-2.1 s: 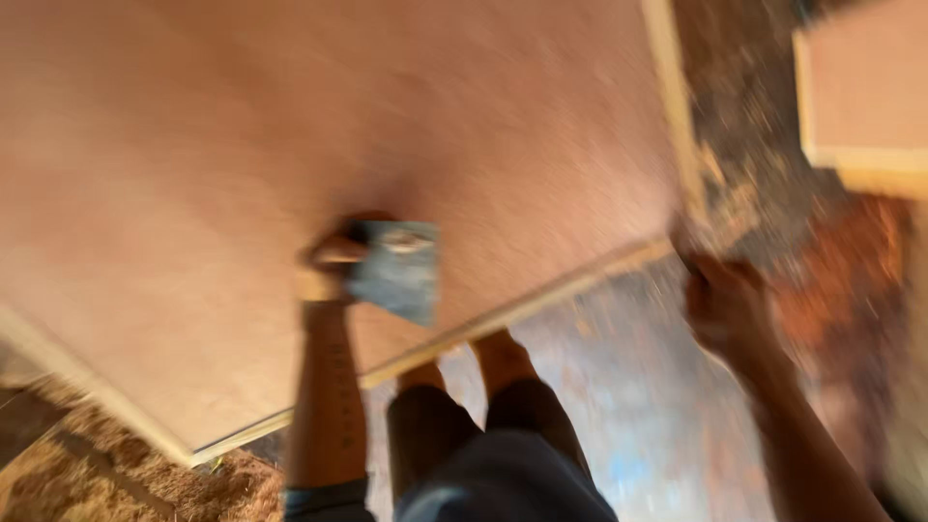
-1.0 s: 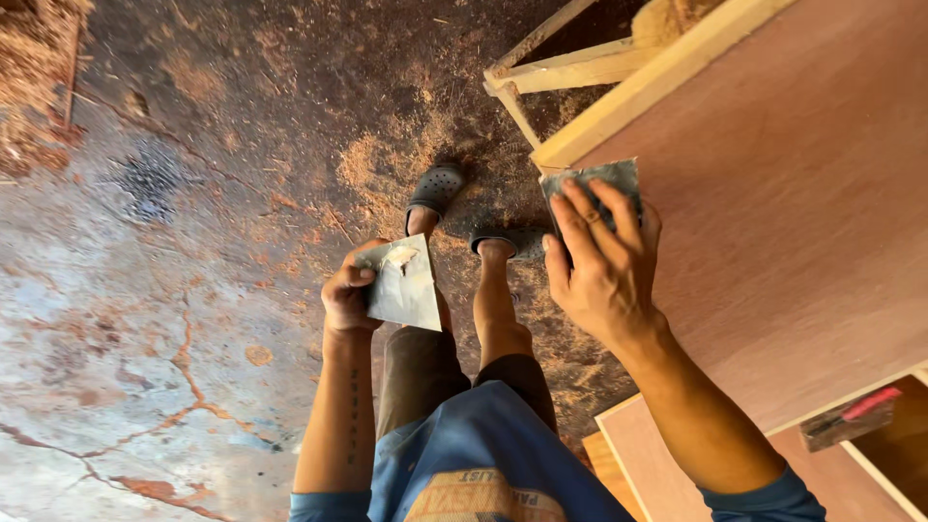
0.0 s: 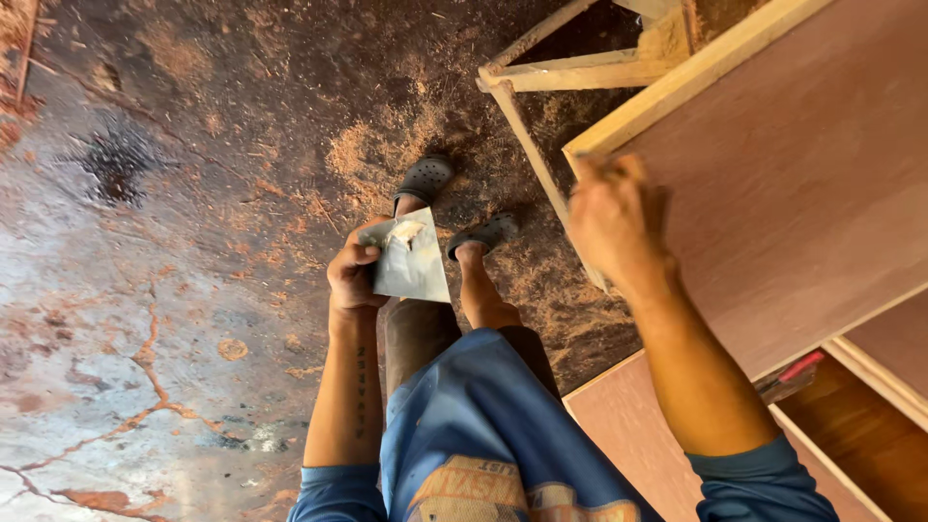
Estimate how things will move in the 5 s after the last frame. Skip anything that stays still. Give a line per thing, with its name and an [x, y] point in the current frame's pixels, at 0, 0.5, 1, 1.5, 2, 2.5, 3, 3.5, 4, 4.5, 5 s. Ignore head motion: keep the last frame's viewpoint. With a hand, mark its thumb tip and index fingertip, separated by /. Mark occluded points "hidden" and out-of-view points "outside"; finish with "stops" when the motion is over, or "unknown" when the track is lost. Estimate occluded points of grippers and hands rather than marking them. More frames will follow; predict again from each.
wide metal putty scraper: [409, 257] [573, 325] [740, 519] outside outside outside outside [891, 505] [654, 474] [601, 446] [610, 440]
small metal putty scraper: [592, 164] [675, 400] outside outside outside outside outside outside [770, 458] [734, 412] [759, 399]
left hand: [366, 250]/[399, 226] [555, 314]/[567, 284] [742, 508]/[758, 498] outside outside outside outside [876, 505]/[868, 495] [637, 482]/[637, 468] [587, 454]/[588, 445] [598, 449]/[601, 438]
right hand: [578, 191]/[576, 177] [708, 409]/[687, 362] outside outside outside outside outside outside [771, 464]/[765, 456] [730, 424]/[722, 416] [750, 413]/[744, 406]

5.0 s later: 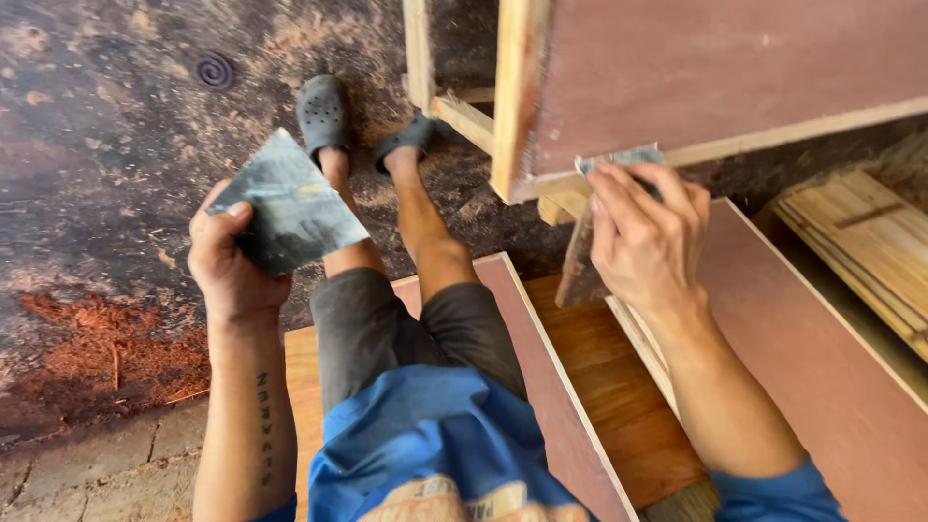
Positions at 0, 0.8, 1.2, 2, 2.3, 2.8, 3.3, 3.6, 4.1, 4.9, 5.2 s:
wide metal putty scraper: [287, 204] outside outside outside outside outside outside [296, 22] [287, 17] [307, 18] outside
small metal putty scraper: [624, 167] [712, 155] [733, 146] [783, 132] [773, 123] [717, 155] [655, 177] [624, 162] [593, 189] [625, 208] [731, 172]
left hand: [243, 210]/[264, 191] outside outside outside outside outside outside [236, 34]/[245, 8] [225, 31]/[242, 9] [254, 40]/[260, 2] [348, 32]/[354, 8]
right hand: [594, 202]/[588, 188] [667, 178]/[666, 158] [696, 158]/[692, 142] [739, 164]/[737, 152] [735, 153]/[730, 141] [686, 184]/[680, 164] [612, 197]/[607, 174] [576, 190]/[571, 168] [553, 214]/[549, 193] [591, 242]/[585, 217] [705, 201]/[703, 181]

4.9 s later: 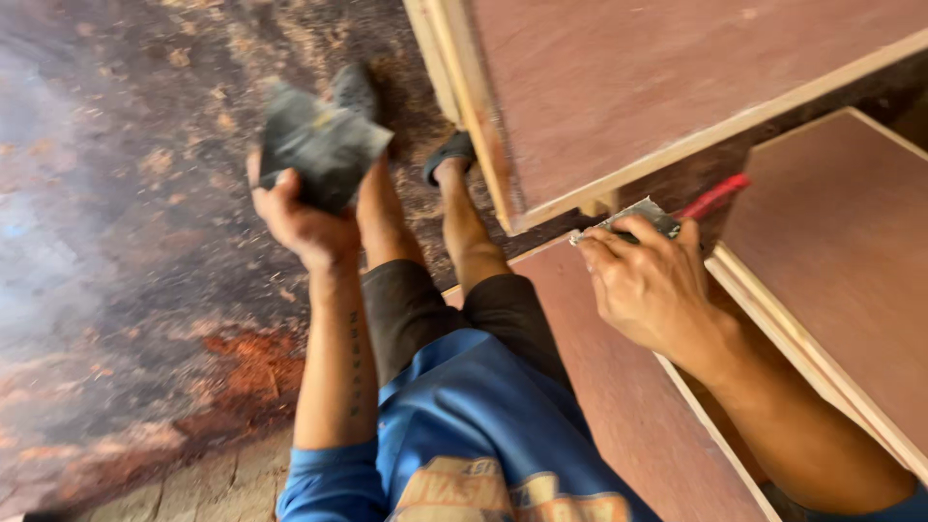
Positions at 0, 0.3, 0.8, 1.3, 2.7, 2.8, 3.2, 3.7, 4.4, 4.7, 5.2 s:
wide metal putty scraper: [319, 148] [360, 142] outside outside outside outside outside outside outside outside [738, 1]
small metal putty scraper: [626, 225] [745, 159] [832, 96] [872, 83] outside outside outside outside [806, 93] [748, 125] [708, 149]
left hand: [287, 181]/[285, 149] [333, 185]/[336, 161] [702, 10]/outside [693, 2]/outside [673, 10]/outside [675, 10]/outside [674, 17]/outside [683, 3]/outside outside outside outside
right hand: [598, 263]/[590, 240] [721, 194]/[716, 174] [774, 126]/[770, 109] [825, 107]/[820, 94] outside outside/[923, 50] outside [896, 78]/[887, 63] [757, 125]/[750, 110] [708, 155]/[697, 145] [654, 192]/[648, 170]

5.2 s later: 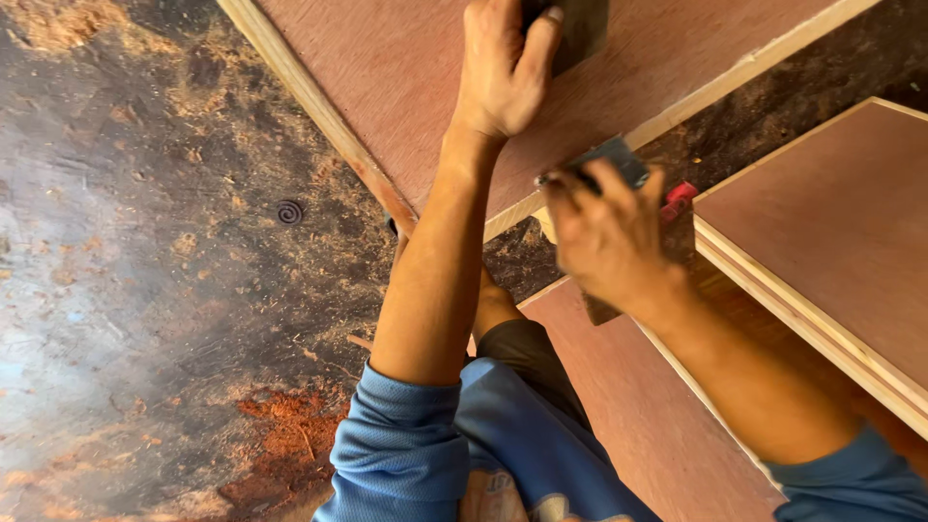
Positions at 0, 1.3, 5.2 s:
wide metal putty scraper: [573, 29] outside outside
small metal putty scraper: [597, 168] outside outside
left hand: [549, 14]/[542, 13] [439, 0]/outside outside
right hand: [555, 218]/[545, 197] outside outside

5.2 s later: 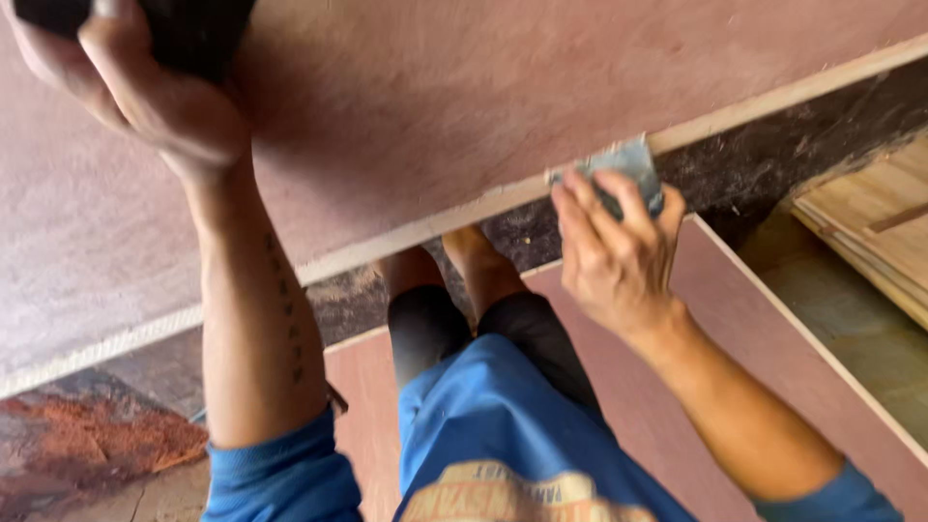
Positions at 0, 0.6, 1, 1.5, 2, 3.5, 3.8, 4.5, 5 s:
wide metal putty scraper: [174, 29] outside outside outside outside outside outside outside outside
small metal putty scraper: [612, 174] [660, 168] [605, 153] [535, 191] [685, 177] [790, 82] [745, 94] [602, 241] [627, 215]
left hand: [125, 13]/outside [152, 30]/[149, 8] [160, 8]/[163, 10] [170, 13]/[180, 16] [182, 16]/outside outside outside outside outside
right hand: [567, 220]/[564, 196] [608, 194]/[603, 177] [545, 197]/[543, 180] [493, 229]/[490, 200] [639, 191]/[632, 177] [725, 121]/[727, 105] [685, 146]/[680, 118] [626, 229]/[610, 215] [666, 219]/[645, 194]

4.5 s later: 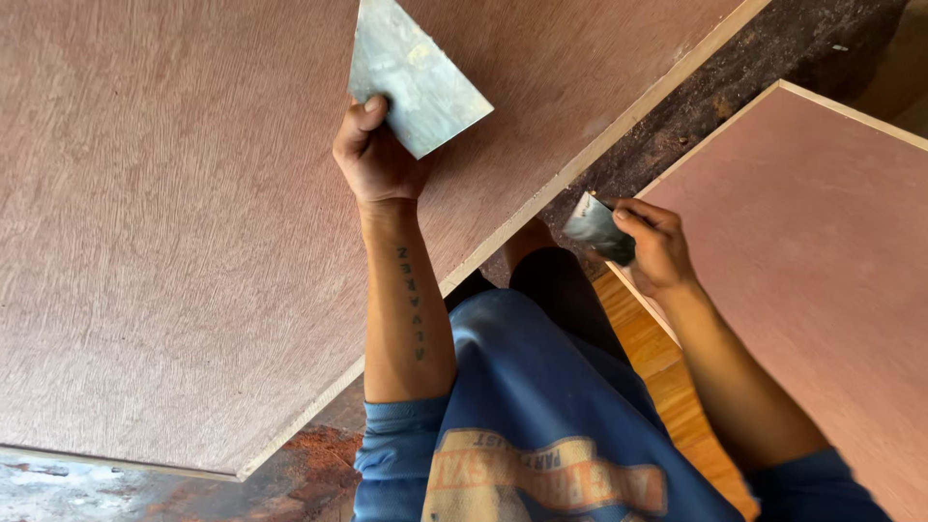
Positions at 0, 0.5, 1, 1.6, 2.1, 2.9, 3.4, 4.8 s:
wide metal putty scraper: [409, 80] [403, 82] [399, 89] [382, 101] [400, 106] [403, 98] [423, 112] [363, 149]
small metal putty scraper: [597, 228] [587, 223] [728, 39] [775, 19] outside [732, 13] [641, 96] outside
left hand: [374, 108]/[389, 72] [370, 104]/[385, 67] [378, 117]/[396, 66] [359, 126]/[381, 78] [383, 120]/[411, 81] [372, 124]/[385, 80] [378, 120]/[390, 79] [362, 159]/[373, 140]
right hand: [613, 211]/[598, 202] [621, 212]/[595, 199] [679, 98]/[666, 86] [727, 82]/[713, 64] [791, 48]/[774, 30] [674, 75]/[665, 64] [606, 154]/[595, 135] outside

